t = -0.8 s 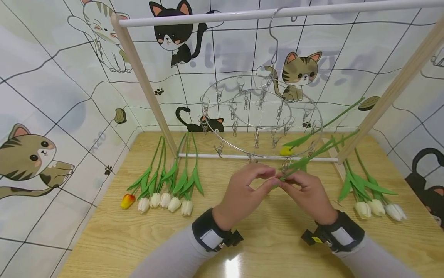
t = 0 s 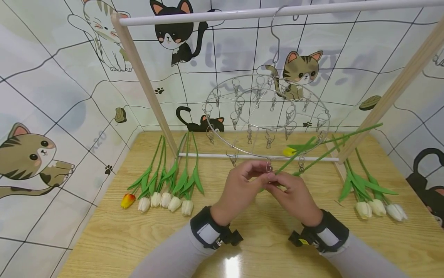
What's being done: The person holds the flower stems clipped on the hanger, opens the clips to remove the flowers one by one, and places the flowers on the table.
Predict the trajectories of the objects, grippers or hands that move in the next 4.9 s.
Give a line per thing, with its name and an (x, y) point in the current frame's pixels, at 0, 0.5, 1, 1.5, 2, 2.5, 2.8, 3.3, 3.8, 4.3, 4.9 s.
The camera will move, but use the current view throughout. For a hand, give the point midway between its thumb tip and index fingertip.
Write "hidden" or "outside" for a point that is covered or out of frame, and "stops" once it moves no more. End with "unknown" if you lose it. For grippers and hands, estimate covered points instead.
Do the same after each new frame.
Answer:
pale yellow tulip: (285, 165) (285, 163) (285, 163) (287, 166) (301, 169) (323, 170) (349, 167) (374, 165) (369, 165) (353, 173) (342, 177)
right hand: (268, 185) (267, 186) (268, 186) (269, 188) (283, 184) (311, 185) (338, 180) (374, 164) (373, 151) (352, 160) (343, 164)

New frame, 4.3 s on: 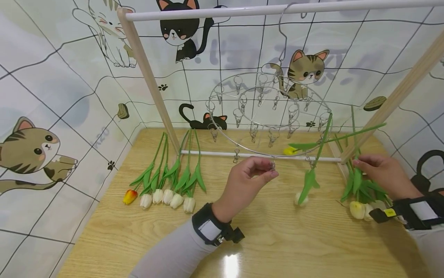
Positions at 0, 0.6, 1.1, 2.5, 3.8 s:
pale yellow tulip: (357, 174) (345, 178) (344, 178) (351, 180) (351, 180)
white tulip: (314, 167) (314, 167) (314, 167) (315, 164) (305, 174)
right hand: (356, 161) (347, 165) (346, 166) (302, 175) (289, 188)

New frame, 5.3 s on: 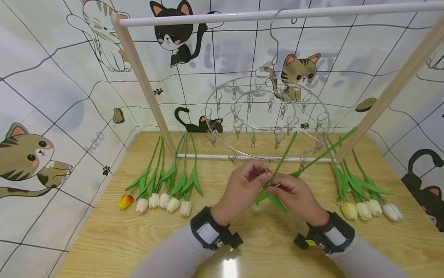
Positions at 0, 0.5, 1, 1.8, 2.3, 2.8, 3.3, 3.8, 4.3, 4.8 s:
white tulip: (275, 174) (275, 174) (276, 175) (306, 174) (352, 168) (348, 157) (332, 164) (325, 172) stops
right hand: (270, 189) (270, 190) (272, 191) (302, 189) (346, 173) (356, 152) (336, 159) (329, 166) (328, 168) (329, 160)

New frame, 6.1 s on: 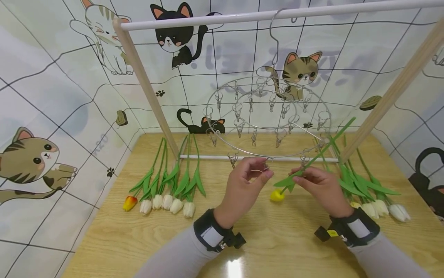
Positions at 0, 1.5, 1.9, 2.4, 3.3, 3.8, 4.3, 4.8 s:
bright yellow tulip: (309, 164) (286, 170) (275, 169) (274, 169) (272, 171) (283, 172) (303, 170) (341, 161)
left hand: (274, 168) (282, 173) (275, 170) (273, 172) (269, 173) (269, 168) (272, 165) (273, 168)
right hand: (296, 178) (279, 186) (268, 185) (267, 187) (268, 191) (273, 190) (298, 189) (337, 173)

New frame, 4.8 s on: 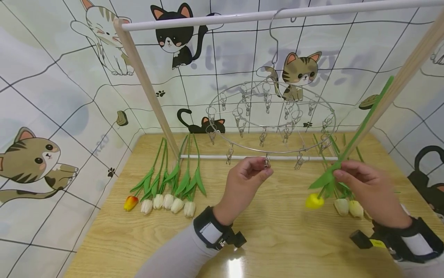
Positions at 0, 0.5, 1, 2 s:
bright yellow tulip: (341, 160) (334, 162) (322, 171) (320, 174)
right hand: (337, 172) (338, 162) (324, 166) unknown

